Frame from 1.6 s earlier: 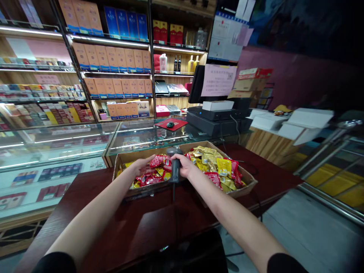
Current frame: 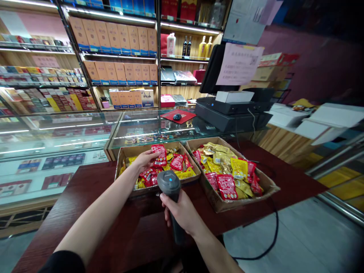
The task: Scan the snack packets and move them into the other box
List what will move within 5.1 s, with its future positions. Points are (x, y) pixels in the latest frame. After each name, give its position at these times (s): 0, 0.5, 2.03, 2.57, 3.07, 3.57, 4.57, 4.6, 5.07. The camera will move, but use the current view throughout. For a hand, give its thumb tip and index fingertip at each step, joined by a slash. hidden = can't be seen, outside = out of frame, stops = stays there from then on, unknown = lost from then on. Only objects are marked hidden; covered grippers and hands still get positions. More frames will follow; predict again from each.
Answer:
handheld barcode scanner: (172, 199) (173, 200) (209, 163) (296, 173) (204, 163) (158, 164) (184, 171) (185, 172) (175, 202)
red snack packet: (159, 155) (160, 156) (185, 160) (227, 185) stops
left hand: (161, 154)/(160, 151) (162, 156)/(160, 154) (190, 156)/(187, 156) (259, 168)/(244, 166) (171, 158)/(168, 157) (145, 167)/(143, 168) (158, 159)/(158, 158) (159, 160)/(159, 158) (162, 161)/(160, 159)
right hand: (161, 194)/(164, 203) (161, 195)/(165, 203) (201, 158)/(200, 155) (280, 167)/(278, 163) (194, 159)/(192, 156) (150, 164)/(150, 163) (178, 168)/(174, 162) (179, 169)/(175, 163) (164, 200)/(165, 200)

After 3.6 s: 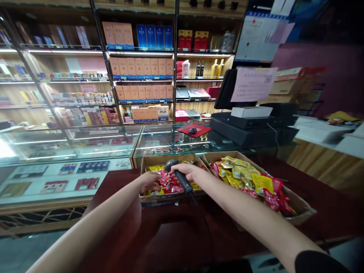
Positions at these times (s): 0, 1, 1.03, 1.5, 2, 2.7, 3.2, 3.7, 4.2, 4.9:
handheld barcode scanner: (178, 174) (205, 182) (205, 182) (197, 211) (195, 215) (196, 216) (211, 191) (267, 179) (285, 180) (189, 180)
red snack packet: hidden (177, 164) (177, 164) (178, 166) (179, 167) (180, 166) (183, 166) (231, 167) (254, 178) (254, 178)
left hand: (166, 176)/(164, 177) (179, 169)/(178, 168) (180, 170)/(179, 169) (182, 171)/(179, 169) (183, 174)/(180, 171) (183, 173)/(181, 170) (187, 172)/(184, 171) (239, 169)/(231, 167) (247, 171)/(239, 168) (173, 184)/(172, 181)
right hand: (171, 173)/(171, 173) (199, 178)/(194, 172) (199, 179)/(195, 173) (187, 207)/(188, 208) (186, 212)/(188, 216) (185, 212)/(189, 217) (202, 188)/(201, 184) (255, 173)/(255, 171) (271, 173)/(272, 172) (180, 178)/(181, 177)

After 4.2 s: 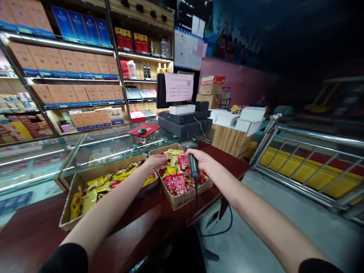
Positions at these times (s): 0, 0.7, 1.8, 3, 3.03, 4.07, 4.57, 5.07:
handheld barcode scanner: (192, 159) (124, 182) (131, 176) (123, 212) (123, 212) (136, 180) (172, 163) (156, 164)
red snack packet: hidden hidden (117, 174) (121, 171) (121, 171) (122, 170) (156, 159) (178, 164)
left hand: (171, 158)/(169, 158) (110, 191)/(111, 188) (109, 166)/(112, 169) (117, 173)/(117, 172) (117, 173)/(117, 172) (117, 173)/(119, 170) (154, 160)/(152, 158) (172, 154)/(171, 153)
right hand: (185, 155)/(185, 154) (116, 182)/(116, 181) (123, 175)/(120, 172) (112, 211)/(117, 215) (112, 211)/(117, 215) (129, 180)/(129, 177) (165, 159)/(165, 157) unknown

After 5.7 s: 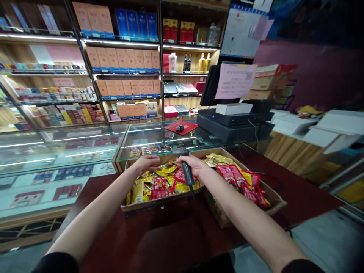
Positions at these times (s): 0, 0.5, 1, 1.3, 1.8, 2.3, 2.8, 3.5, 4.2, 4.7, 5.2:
handheld barcode scanner: (186, 168) (169, 174) (169, 173) (180, 168) (186, 186) (173, 198) (172, 197) (178, 190) (233, 154) (224, 157) (173, 171)
gold snack packet: (138, 191) (136, 192) (155, 183) (163, 169) (166, 165) (168, 166) (167, 164) (167, 166) (213, 151) (214, 160) (214, 160)
left hand: (161, 160)/(160, 159) (138, 185)/(143, 181) (157, 167)/(155, 167) (161, 161)/(162, 162) (163, 164)/(163, 163) (163, 165)/(164, 165) (162, 164)/(163, 163) (163, 165)/(164, 164) (202, 149)/(204, 149) (191, 149)/(191, 150) (156, 175)/(156, 174)
right hand: (178, 161)/(179, 160) (160, 173)/(161, 169) (164, 170)/(159, 169) (175, 161)/(170, 160) (178, 179)/(177, 178) (162, 192)/(166, 200) (162, 192)/(165, 200) (170, 185)/(170, 186) (226, 146)/(227, 145) (218, 148)/(218, 148) (165, 169)/(167, 169)

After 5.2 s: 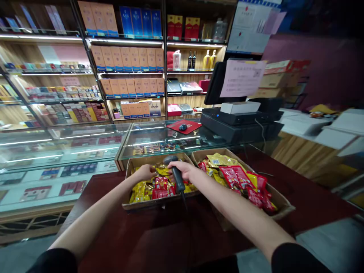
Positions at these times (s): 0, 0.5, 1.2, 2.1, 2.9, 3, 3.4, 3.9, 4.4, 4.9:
handheld barcode scanner: (175, 171) (176, 172) (185, 167) (187, 168) (175, 203) (175, 203) (175, 205) (175, 205) (205, 179) (252, 156)
red snack packet: hidden (161, 175) (170, 164) (172, 162) (166, 163) (166, 163) (166, 162) (166, 163) (178, 162) hidden
left hand: (158, 175)/(158, 173) (157, 172)/(157, 171) (170, 165)/(171, 161) (170, 164)/(169, 161) (168, 164)/(164, 162) (168, 164)/(164, 162) (168, 164)/(164, 162) (169, 164)/(165, 162) (181, 162)/(178, 159) (230, 150)/(229, 149)
right hand: (167, 169)/(169, 169) (169, 168)/(169, 169) (176, 166)/(180, 164) (176, 164)/(180, 163) (164, 197)/(167, 202) (164, 198)/(167, 202) (165, 199)/(168, 204) (164, 198)/(168, 204) (196, 176)/(195, 170) (244, 151)/(245, 149)

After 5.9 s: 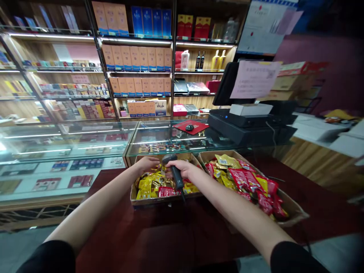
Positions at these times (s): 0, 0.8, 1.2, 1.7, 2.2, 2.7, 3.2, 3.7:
handheld barcode scanner: (175, 171) (179, 170) (194, 164) (200, 168) (183, 203) stops
yellow snack packet: hidden (167, 169) (177, 161) (174, 161) (173, 164) stops
left hand: (162, 165)/(161, 162) (162, 176)/(170, 173) (171, 162)/(172, 153) (175, 165)/(173, 164) (175, 167)/(172, 167) stops
right hand: (166, 167)/(166, 168) (171, 169)/(172, 168) (183, 161)/(187, 159) (189, 166)/(192, 163) (172, 198)/(175, 197) (171, 198)/(174, 199) stops

